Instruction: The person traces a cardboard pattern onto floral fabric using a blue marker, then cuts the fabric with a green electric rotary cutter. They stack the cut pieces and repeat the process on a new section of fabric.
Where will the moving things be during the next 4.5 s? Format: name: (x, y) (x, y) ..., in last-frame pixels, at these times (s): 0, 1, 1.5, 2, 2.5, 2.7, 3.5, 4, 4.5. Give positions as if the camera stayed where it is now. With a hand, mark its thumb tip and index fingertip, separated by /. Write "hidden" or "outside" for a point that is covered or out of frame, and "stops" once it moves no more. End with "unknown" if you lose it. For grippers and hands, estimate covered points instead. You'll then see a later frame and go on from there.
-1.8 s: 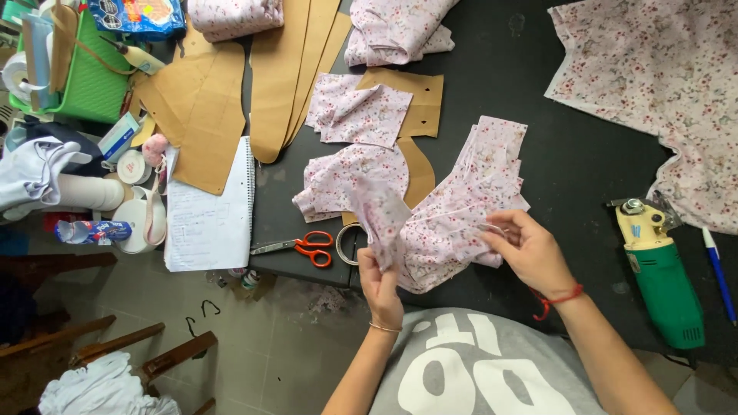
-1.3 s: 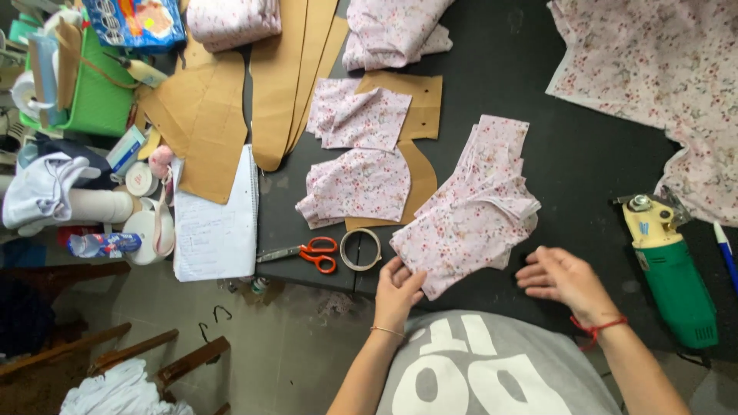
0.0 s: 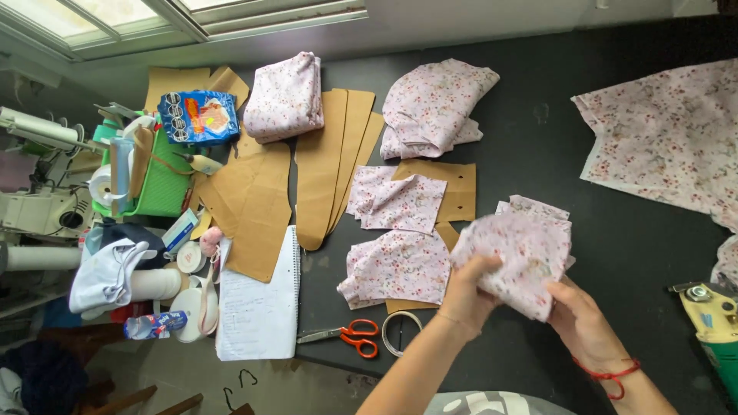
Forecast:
stack of cut floral fabric pieces: (517, 256) (426, 92) (375, 94) stops
green electric rotary cutter: (717, 334) (717, 334) (717, 334) (726, 319) (594, 334) (572, 324) (575, 324) (552, 315) (489, 296)
left hand: (498, 261)/(496, 243) (406, 91)/(398, 102) (363, 130)/(346, 125) (392, 293)/(400, 293) (440, 307)/(447, 302) (406, 293)/(407, 288) (346, 271)/(335, 280) (327, 273)/(316, 253) (485, 255)/(496, 243)
right hand: (550, 282)/(528, 265) (501, 250)/(497, 245) (526, 282)/(525, 274) (700, 344)/(717, 340) (566, 351)/(599, 328) (536, 341)/(573, 316) (534, 331)/(574, 309) (519, 321)/(564, 306) (546, 302)/(551, 287)

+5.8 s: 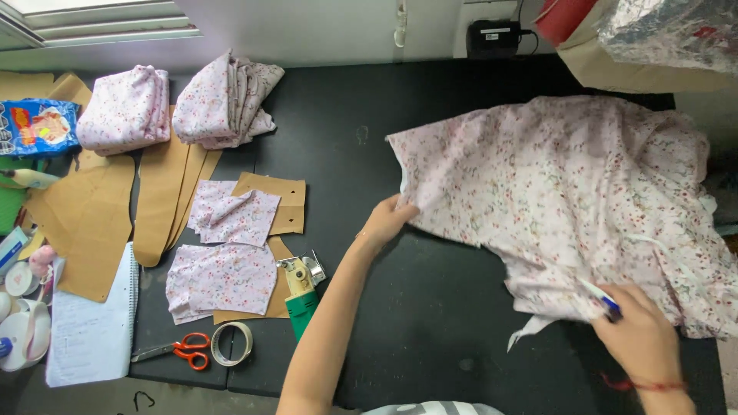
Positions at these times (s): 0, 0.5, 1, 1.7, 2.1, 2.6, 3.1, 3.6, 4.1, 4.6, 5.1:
large floral fabric sheet: (571, 202) (589, 226) (557, 245) (488, 229) (460, 216) (482, 246) stops
blue and white marker: (601, 297) hidden hidden (500, 269) (424, 273) (421, 301) (397, 330) (383, 327) (418, 323) (417, 320) (482, 264)
larger curved cardboard pattern: (277, 282) (277, 282) (277, 282) (277, 282) (277, 282) (277, 282) (277, 282) (277, 282) (234, 290) (268, 296) (444, 288)
left hand: (416, 210)/(420, 210) (403, 163)/(412, 150) (394, 291)/(367, 303) (360, 175)/(343, 169) (355, 172)/(357, 172) (383, 194)/(364, 165) (266, 299)/(270, 291) (271, 305)/(261, 280) (225, 316)/(231, 283) (238, 346)/(271, 332) (380, 319)/(387, 298)

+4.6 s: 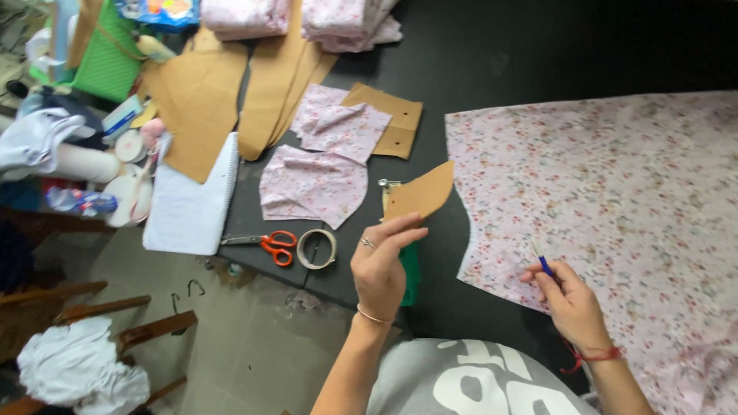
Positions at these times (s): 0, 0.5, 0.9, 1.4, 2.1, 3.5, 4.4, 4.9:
blue and white marker: (544, 265) (628, 225) (618, 205) (601, 206) (699, 232) (549, 199) (513, 236) (495, 226)
larger curved cardboard pattern: (420, 196) (560, 245) (546, 241) (538, 241) stops
left hand: (389, 236)/(423, 231) (483, 260)/(495, 241) (483, 268)/(492, 252) (480, 272)/(488, 255) (559, 257)/(574, 236) (524, 259)/(502, 201) (540, 285)/(538, 281) (537, 293)/(536, 292)
right hand: (540, 274)/(531, 271) (589, 247)/(609, 244) (591, 221)/(612, 226) (583, 219)/(592, 219) (676, 219)/(656, 218) (529, 195)/(530, 192) (500, 252)/(497, 243) (487, 244)/(488, 241)

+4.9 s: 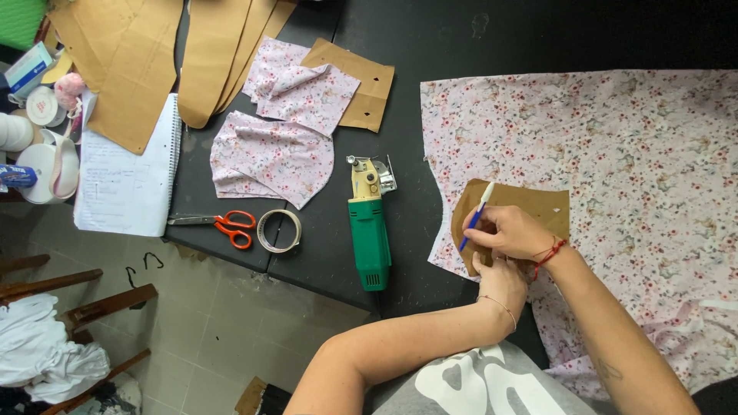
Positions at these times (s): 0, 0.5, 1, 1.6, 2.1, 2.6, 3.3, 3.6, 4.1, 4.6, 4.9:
blue and white marker: (476, 216) (505, 168) (550, 258) (598, 270) (650, 274) (574, 265) (590, 174) (572, 130) (564, 113) stops
smaller curved cardboard pattern: (359, 84) (359, 84) (359, 84) (359, 84) (359, 84) (359, 84) (521, 123) (498, 134) (491, 132) (494, 127) (494, 126)
left hand: (512, 280)/(509, 278) (514, 270)/(520, 243) (485, 252)/(502, 245) (490, 263)/(534, 253) (495, 258)/(554, 251) (409, 150)/(393, 147) (474, 143)/(462, 132) (461, 172)/(452, 150) (435, 188)/(431, 158) (483, 178)/(497, 152) (518, 183)/(520, 143)
right hand: (468, 235)/(468, 231) (486, 179)/(484, 173) (523, 264)/(522, 262) (567, 271)/(567, 268) (617, 268)/(617, 265) (554, 255)/(550, 239) (572, 166)/(586, 156) (540, 132)/(570, 104) (549, 110)/(547, 94) (557, 109)/(555, 94) (557, 109)/(554, 96)

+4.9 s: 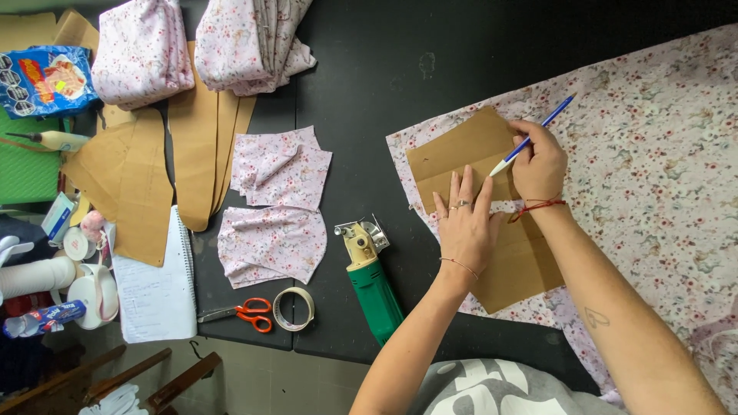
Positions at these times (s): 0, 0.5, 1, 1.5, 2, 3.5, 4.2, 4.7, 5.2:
blue and white marker: (532, 136) (465, 163) (417, 148) (415, 153) (448, 122) (551, 188) (475, 196) (560, 182) (675, 219)
left hand: (501, 214)/(489, 178) (497, 218)/(484, 190) (499, 216)/(478, 190) (500, 215)/(479, 189) (495, 215)/(479, 184) (498, 190)/(503, 135) (422, 197)/(437, 184) (425, 206)/(439, 181) (428, 182)/(412, 147)
right hand: (518, 132)/(511, 122) (439, 180)/(435, 174) (404, 172)/(412, 173) (403, 175)/(415, 174) (421, 136)/(420, 131) (536, 178)/(532, 170) (452, 210)/(450, 201) (526, 198)/(527, 191) (623, 214)/(675, 204)

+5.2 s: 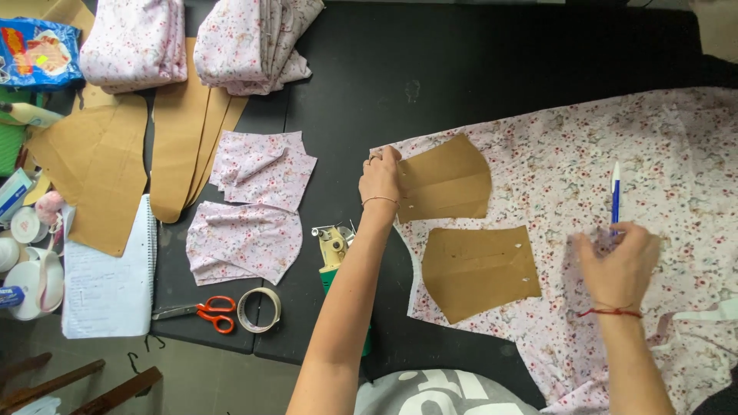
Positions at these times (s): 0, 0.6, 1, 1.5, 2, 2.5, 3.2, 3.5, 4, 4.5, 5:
green electric rotary cutter: (334, 277) (334, 277) (334, 277) (346, 289) (412, 341) outside (427, 382) (436, 370) (472, 349) (503, 338) (551, 376)
larger curved cardboard pattern: (480, 271) (636, 302) (659, 306) stops
smaller curved cardboard pattern: (444, 181) (567, 185) (614, 209) stops
left hand: (406, 195)/(394, 161) (527, 174)/(513, 160) (519, 234)/(521, 197) (288, 326)/(287, 321) (336, 300)/(343, 299) (445, 333)/(444, 324) (438, 312)/(437, 317) (438, 312)/(433, 314) (437, 313)/(434, 314) (433, 305)/(435, 312) (445, 311)/(440, 316)
right hand: (572, 235)/(613, 229) (674, 308)/(704, 300) (566, 297)/(578, 278) (320, 314)/(351, 276) (406, 359)/(420, 311) outside (415, 361)/(431, 376) (423, 345)/(440, 360) (465, 323)/(477, 334) (499, 309)/(503, 320) (528, 361)/(550, 353)

